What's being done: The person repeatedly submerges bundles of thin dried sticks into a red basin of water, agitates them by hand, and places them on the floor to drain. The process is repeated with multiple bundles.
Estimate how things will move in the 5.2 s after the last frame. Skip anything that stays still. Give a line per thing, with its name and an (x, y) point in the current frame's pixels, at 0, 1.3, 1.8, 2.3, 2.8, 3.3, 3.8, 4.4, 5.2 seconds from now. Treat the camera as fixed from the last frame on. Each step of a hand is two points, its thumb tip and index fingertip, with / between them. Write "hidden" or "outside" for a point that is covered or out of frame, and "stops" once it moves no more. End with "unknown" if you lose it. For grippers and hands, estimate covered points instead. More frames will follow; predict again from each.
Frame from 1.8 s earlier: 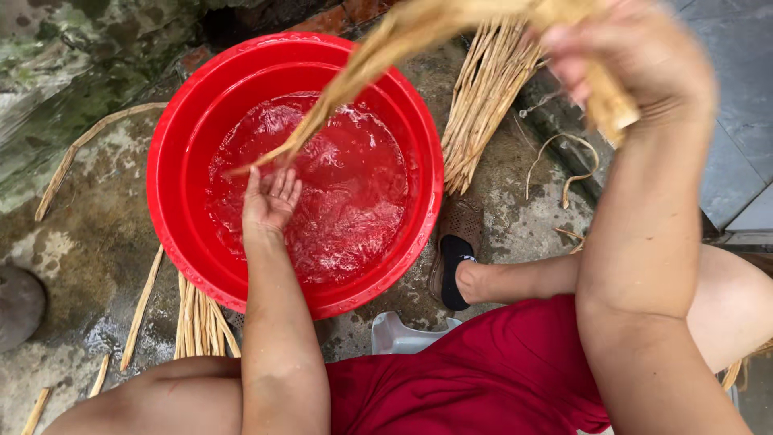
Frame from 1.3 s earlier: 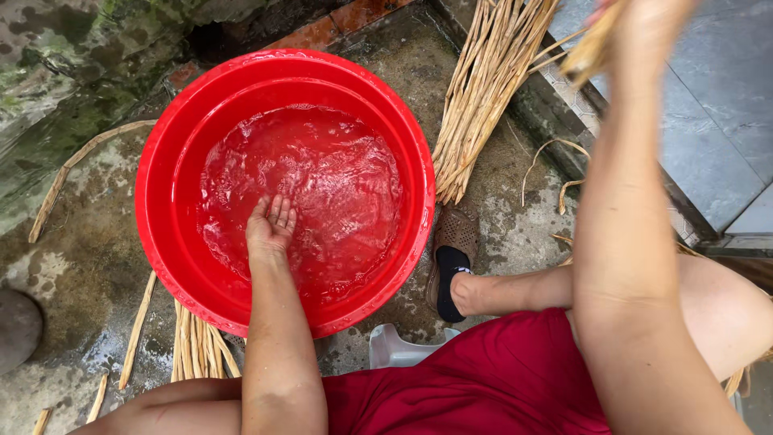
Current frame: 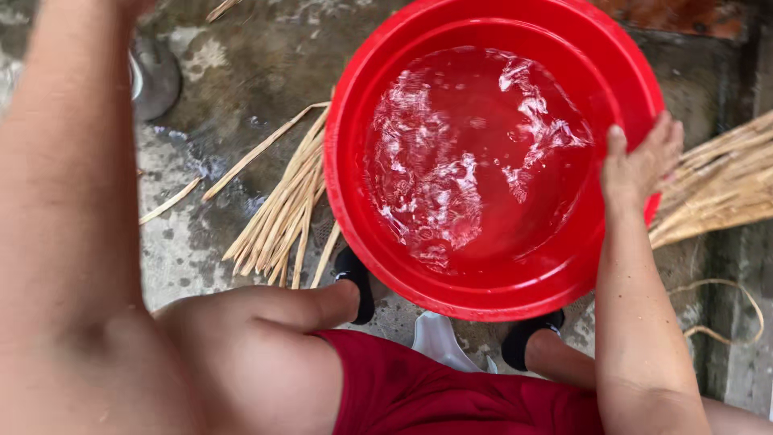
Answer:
single curved dried stick: (221, 10) (262, 15) (274, 71) (284, 120) (301, 136) hidden hidden hidden hidden
bundle of dried tan sticks: hidden hidden hidden hidden hidden (309, 154) (207, 84) outside (467, 108)
left hand: outside (257, 61)/(245, 33) (263, 67)/(245, 46) (244, 197)/(247, 174) (302, 221)/(278, 206) (285, 207)/(270, 189) (176, 149)/(164, 138) (465, 18)/outside (448, 183)/(412, 185)
right hand: (614, 135)/(668, 116) (653, 194)/(725, 187) (683, 201)/(756, 207) (669, 167)/(727, 173) (638, 147)/(705, 123) (619, 124)/(675, 91) (598, 123)/(614, 108) (569, 136)/(566, 122) (472, 190)/(480, 187)

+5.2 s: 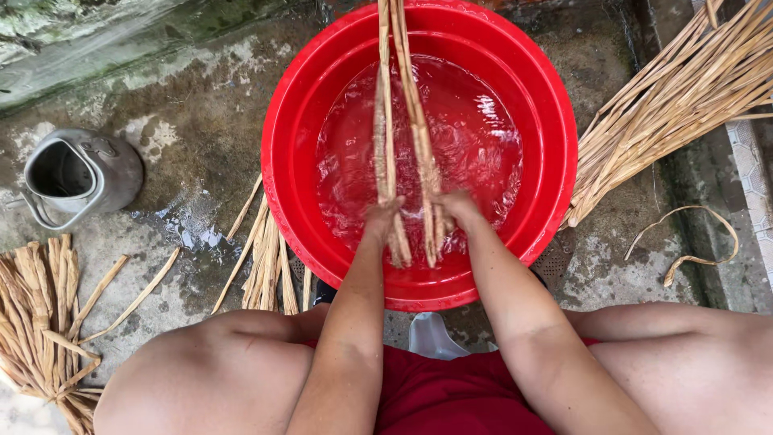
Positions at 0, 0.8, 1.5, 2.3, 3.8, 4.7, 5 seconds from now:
bundle of dried tan sticks: (402, 121) (399, 132) (392, 127) (471, 134) (422, 162) (442, 191) (433, 188)
left hand: (405, 193)/(378, 204) (417, 222)/(401, 220) (404, 207)/(402, 215) (438, 244)/(435, 240) (413, 153)/(430, 152) (437, 195)/(436, 213) (407, 177)/(415, 187)
right hand: (429, 193)/(439, 188) (411, 216)/(429, 215) (430, 187)/(436, 181) (470, 156)/(477, 148) (423, 151)/(429, 138) (443, 168)/(440, 171) (432, 167)/(434, 151)

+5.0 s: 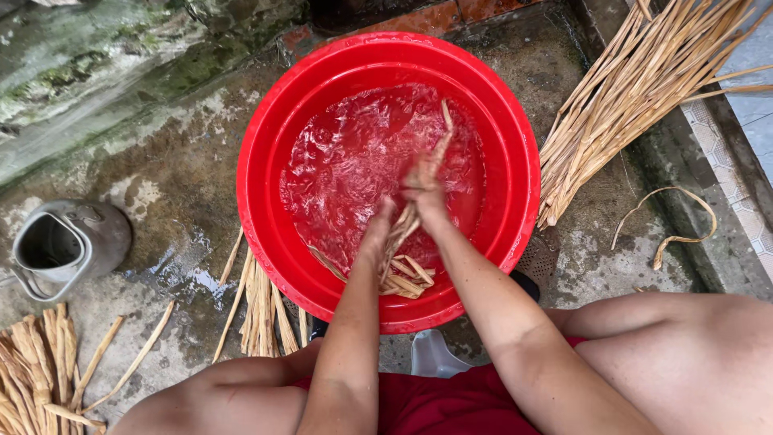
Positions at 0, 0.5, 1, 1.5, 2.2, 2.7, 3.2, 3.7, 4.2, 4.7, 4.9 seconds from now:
bundle of dried tan sticks: (414, 205) (406, 214) (413, 212) (411, 207) (342, 159) (354, 168) (365, 169) (372, 173) (365, 153) (360, 149) (352, 150)
left hand: (387, 198)/(398, 207) (385, 175)/(414, 174) (409, 195)/(421, 187) (417, 161)/(418, 164) (376, 227)/(373, 194) (345, 189)/(376, 185) (383, 202)/(362, 208) (405, 226)/(400, 226) (382, 220)/(380, 223) (376, 192)/(384, 191) (375, 200)/(384, 199)
right hand: (410, 186)/(410, 170) (391, 158)/(415, 139) (396, 173)/(407, 145) (463, 127)/(436, 134) (357, 202)/(370, 171) (372, 203)/(373, 189) (423, 180)/(424, 187) (415, 206)/(414, 193) (366, 219)/(365, 222) (365, 206)/(368, 200) (356, 204)/(348, 195)

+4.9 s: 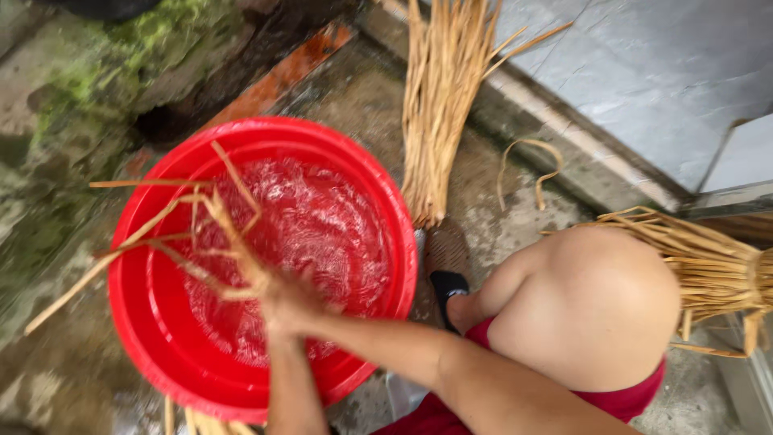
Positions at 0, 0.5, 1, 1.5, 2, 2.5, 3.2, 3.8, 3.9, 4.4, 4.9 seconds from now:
bundle of dried tan sticks: (236, 242) (267, 238) (278, 247) (269, 247) (269, 242) (277, 224) (269, 296) (256, 179) (257, 176) (288, 231) (321, 169)
left hand: (284, 274)/(297, 267) (311, 278)/(318, 281) (330, 288)/(329, 286) (316, 288)/(305, 288) (297, 275)/(299, 284) (282, 278)/(290, 290) (215, 284)/(221, 274) (262, 283)/(276, 277) (285, 276)/(299, 276) (321, 282)/(324, 284) (198, 255)/(212, 247)
right hand: (258, 290)/(246, 286) (301, 265)/(300, 258) (306, 270)/(306, 267) (320, 245)/(319, 249) (309, 289)/(315, 271) (329, 270)/(324, 259) (315, 309)/(333, 304) (336, 231)/(335, 223) (341, 243)/(341, 237) (334, 328)/(344, 325) (390, 193)/(376, 187)

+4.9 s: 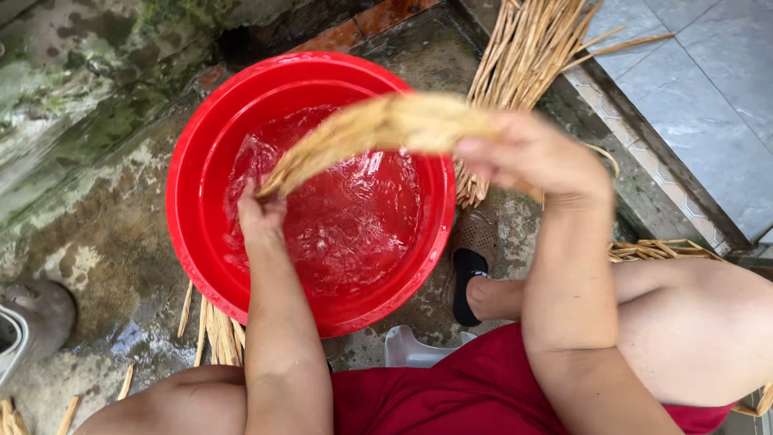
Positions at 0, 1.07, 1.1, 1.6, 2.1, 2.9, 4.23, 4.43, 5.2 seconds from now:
bundle of dried tan sticks: (386, 121) (514, 101) (512, 101) hidden hidden hidden hidden hidden hidden
bundle of dried tan sticks: hidden hidden hidden hidden hidden (240, 270) (283, 179) (293, 158) (334, 156)
left hand: (247, 179)/(260, 176) (271, 207)/(279, 202) (271, 206)/(279, 202) (109, 143)/(109, 135) outside (268, 295)/(238, 287) unknown
right hand: (460, 148)/(447, 140) (475, 159)/(488, 159) (474, 161)/(488, 161) (444, 111)/(461, 93) (432, 127)/(447, 100) (451, 137)/(454, 118) (412, 138)/(413, 128) (409, 134)/(412, 120) (359, 201)/(366, 198)

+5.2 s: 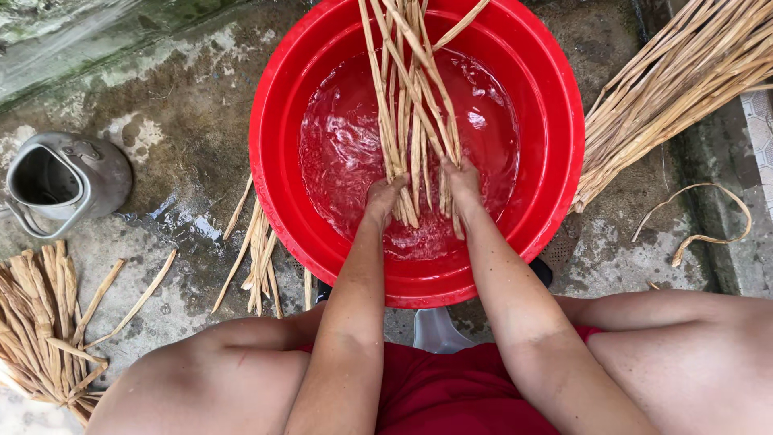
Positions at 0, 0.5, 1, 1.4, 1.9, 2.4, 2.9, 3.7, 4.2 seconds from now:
bundle of dried tan sticks: (437, 109) (460, 113) (412, 107) (405, 131) (407, 132) (383, 126) (381, 126) (417, 131) (428, 147)
small bunch of dried tan sticks: (390, 121) (349, 115) (66, 216) (190, 250) (195, 240) stops
left hand: (410, 175)/(385, 182) (363, 163)/(369, 161) (117, 192)/(136, 187) (232, 199)/(201, 210) (398, 167)/(394, 177) (377, 147)/(410, 152) (379, 150)/(401, 151) (434, 175)/(435, 176) (421, 196)/(422, 199)
right hand: (438, 161)/(443, 159) (450, 164)/(446, 169) (399, 153)/(393, 139) (433, 195)/(434, 188) (416, 191)/(414, 178) (373, 169)/(376, 149) (374, 162)/(371, 147) (439, 149)/(436, 158) (429, 171)/(429, 180)

